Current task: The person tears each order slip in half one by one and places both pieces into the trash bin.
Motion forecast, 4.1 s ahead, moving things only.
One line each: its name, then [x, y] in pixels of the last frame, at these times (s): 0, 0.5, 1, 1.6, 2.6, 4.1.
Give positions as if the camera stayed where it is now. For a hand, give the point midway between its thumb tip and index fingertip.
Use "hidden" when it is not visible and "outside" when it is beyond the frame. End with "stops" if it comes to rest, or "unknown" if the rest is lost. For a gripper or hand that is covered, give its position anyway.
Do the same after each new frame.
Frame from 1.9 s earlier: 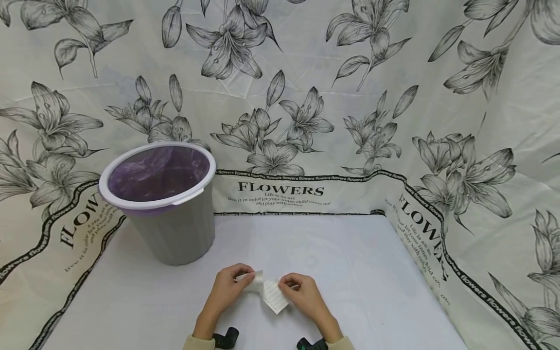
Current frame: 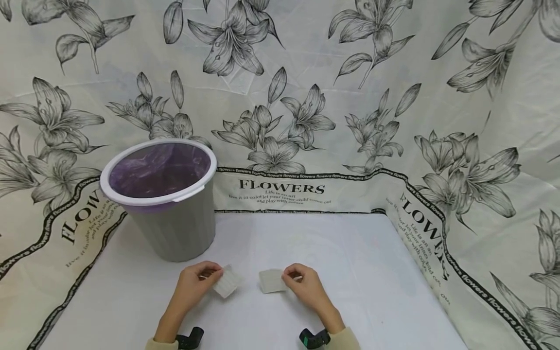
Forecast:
white paper order slip half: [227, 283] [211, 284] [209, 270] [200, 242] [159, 186] [149, 180]
white paper order slip half: [272, 281] [268, 278] [255, 267] [247, 223] [177, 165] [184, 167]
left hand: [232, 269] [221, 270] [219, 259] [212, 234] [166, 173] [157, 171]
right hand: [292, 274] [286, 272] [271, 259] [263, 217] [198, 156] [202, 160]

